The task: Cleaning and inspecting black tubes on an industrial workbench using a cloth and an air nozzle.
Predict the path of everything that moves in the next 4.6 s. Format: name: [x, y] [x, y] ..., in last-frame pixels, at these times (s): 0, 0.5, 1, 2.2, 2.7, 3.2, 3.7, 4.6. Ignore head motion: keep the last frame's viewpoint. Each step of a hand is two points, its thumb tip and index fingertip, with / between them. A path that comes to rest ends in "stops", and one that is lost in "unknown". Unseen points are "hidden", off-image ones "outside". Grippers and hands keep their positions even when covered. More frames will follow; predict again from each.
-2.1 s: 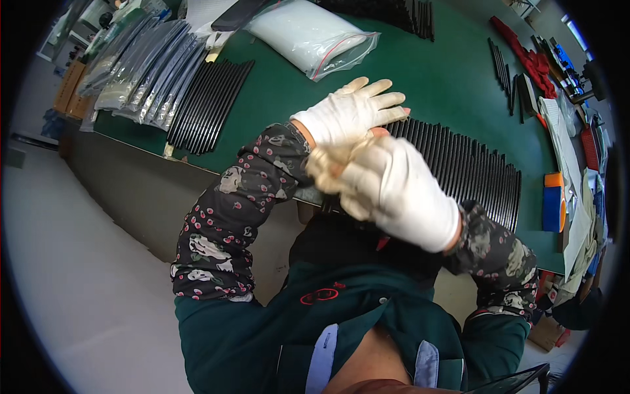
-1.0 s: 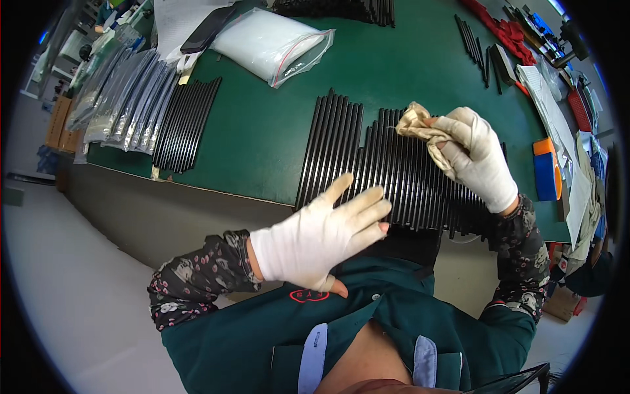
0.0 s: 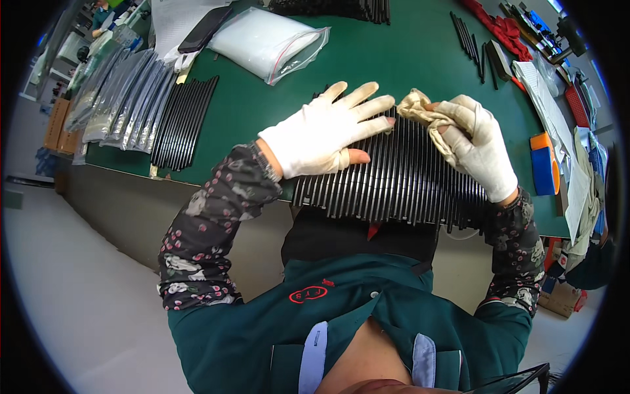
beige cleaning cloth: [427, 118] [411, 126] [297, 183] [457, 134] [464, 140] [341, 242] [326, 173] [494, 145]
row of black tubes: [394, 172] [384, 170] [405, 147] [401, 166] [390, 170] [392, 168] [422, 160] [402, 169]
left hand: [370, 169]/[389, 122] [344, 155]/[365, 117] [339, 145]/[363, 116] [367, 217]/[384, 148] [370, 174]/[400, 129] [380, 146]/[404, 112] [375, 140]/[400, 110] [417, 193]/[447, 164]
right hand: [440, 129]/[434, 110] [424, 140]/[419, 122] [318, 219]/[306, 204] [471, 141]/[464, 124] [476, 154]/[469, 137] [358, 249]/[349, 243] [338, 207]/[333, 194] [507, 153]/[500, 135]

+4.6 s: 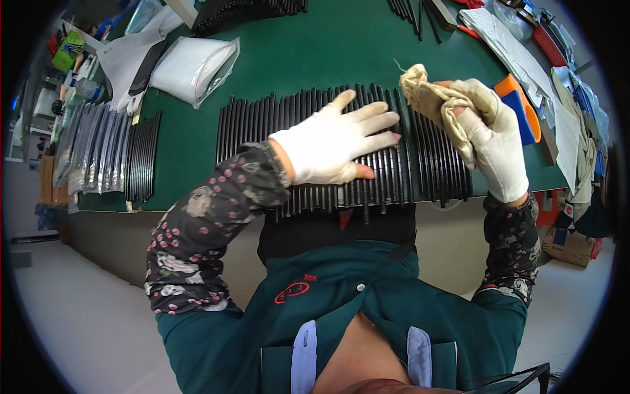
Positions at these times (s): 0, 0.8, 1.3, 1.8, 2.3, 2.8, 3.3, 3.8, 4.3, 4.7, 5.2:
beige cleaning cloth: [433, 101] [315, 166] [335, 227] [449, 117] [443, 119] [391, 139] [344, 220] [350, 249] [480, 119] [486, 129] [413, 148]
left hand: [367, 174]/[394, 136] [366, 127]/[385, 97] [364, 129]/[384, 98] [357, 237]/[385, 160] [387, 220]/[407, 165] [386, 139]/[405, 104] [386, 135]/[404, 106] [384, 132]/[407, 104] [403, 126]/[427, 89] [448, 171]/[462, 145] [420, 133]/[441, 111]
right hand: [451, 106]/[440, 88] [328, 194]/[314, 182] [362, 225]/[348, 217] [465, 127]/[454, 110] [457, 128]/[448, 110] [403, 168]/[395, 153] [364, 231]/[356, 223] [372, 251]/[370, 243] [497, 145]/[493, 127] [502, 141]/[498, 125] [420, 188]/[412, 178]

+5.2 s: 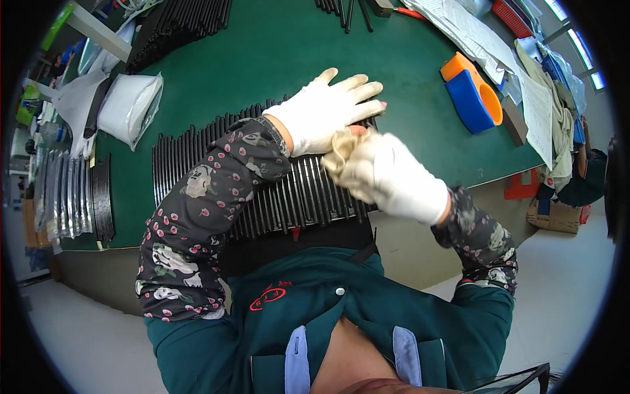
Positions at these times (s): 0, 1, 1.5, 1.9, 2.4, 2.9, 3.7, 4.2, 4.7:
beige cleaning cloth: [341, 156] [327, 206] [308, 190] [350, 183] [376, 240] [370, 217] [311, 201] [304, 190] [296, 185]
left hand: [358, 134]/[379, 105] [365, 131]/[383, 102] [370, 131]/[388, 103] [366, 131]/[384, 104] [369, 132]/[387, 104] [381, 130]/[397, 102] [382, 129]/[395, 101] [381, 134]/[395, 104] [366, 113]/[386, 82]
right hand: [354, 198]/[341, 189] [355, 226]/[349, 220] [334, 219]/[322, 213] [367, 206]/[352, 202] [392, 249]/[390, 249] [395, 232]/[388, 226] [343, 228]/[332, 218] [325, 207]/[312, 198] [317, 201]/[310, 191]

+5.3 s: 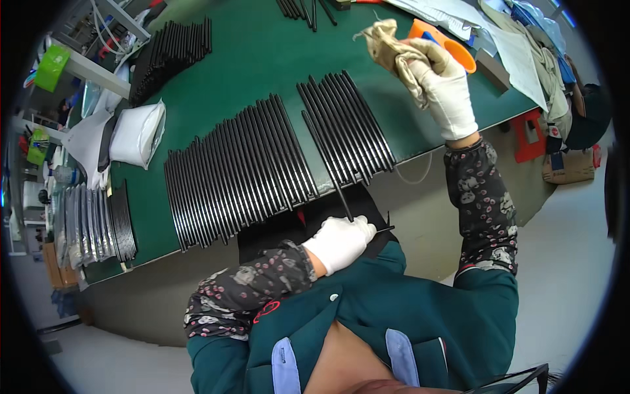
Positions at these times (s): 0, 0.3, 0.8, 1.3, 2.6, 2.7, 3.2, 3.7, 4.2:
beige cleaning cloth: [397, 54] [408, 69] [408, 71] [405, 74] [401, 77] [404, 79] [349, 144] [375, 206] [334, 241]
row of black tubes: [274, 160] [274, 160] [274, 160] [274, 160] [281, 144] [282, 145] [281, 164] [274, 163] [279, 158]
single black tube: [378, 231] [382, 231] [407, 268] [307, 153] hidden hidden hidden hidden hidden
left hand: [360, 242]/[358, 239] [365, 236]/[362, 233] [395, 279]/[395, 268] [304, 165]/[311, 154] [357, 158]/[368, 111] [348, 162]/[361, 115] [348, 126]/[357, 94] [352, 126]/[361, 92] [329, 94]/[322, 66]
right hand: [403, 57]/[395, 43] [411, 71]/[410, 61] [411, 73]/[407, 62] [411, 76]/[406, 65] [405, 82]/[402, 71] [406, 86]/[404, 73] [375, 151]/[366, 140] [387, 215]/[384, 208] [350, 249]/[339, 240]

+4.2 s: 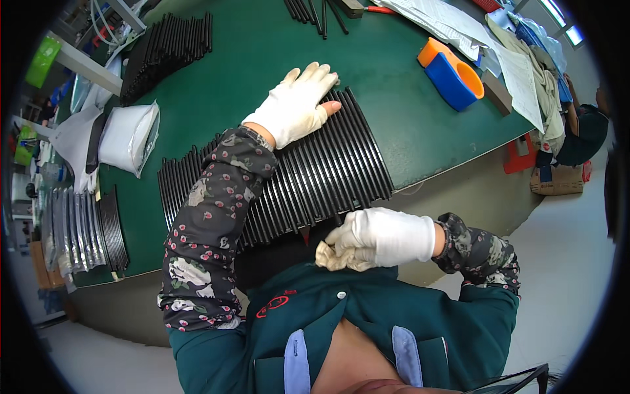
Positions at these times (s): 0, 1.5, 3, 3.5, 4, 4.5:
beige cleaning cloth: [335, 256] [342, 260] [276, 176] [233, 138] [213, 216] [202, 243]
row of black tubes: [283, 172] [279, 187] [247, 182] [235, 191] [214, 192] [206, 192]
left hand: [336, 106]/[330, 75] [343, 133]/[357, 97] [347, 256]/[362, 218] [351, 250]/[368, 214] [355, 236]/[361, 213] [361, 235]/[370, 210]
right hand: [350, 264]/[340, 256] [358, 253]/[349, 253] [321, 205]/[277, 180] [268, 167]/[230, 159] [246, 211]/[211, 215] [233, 234]/[196, 227]

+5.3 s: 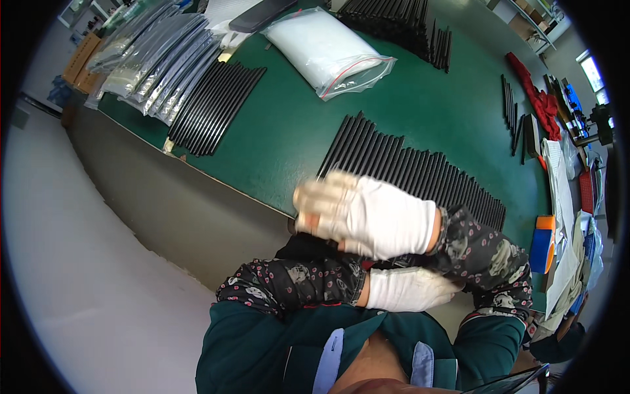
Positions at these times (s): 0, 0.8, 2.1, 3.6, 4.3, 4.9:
beige cleaning cloth: [301, 197] [386, 170] [438, 128] [454, 133] [367, 161] [438, 118]
row of black tubes: [394, 177] [398, 201] [406, 205] [400, 206] [398, 211] [399, 206]
left hand: [438, 305]/[455, 290] [429, 302]/[449, 289] [420, 305]/[440, 293] [353, 279]/[378, 222] [364, 270]/[386, 253] [353, 287]/[394, 261]
right hand: [344, 211]/[315, 182] [407, 201]/[392, 174] [448, 133]/[436, 118] [461, 149]/[454, 134] [387, 182]/[359, 162] [451, 127]/[440, 111]

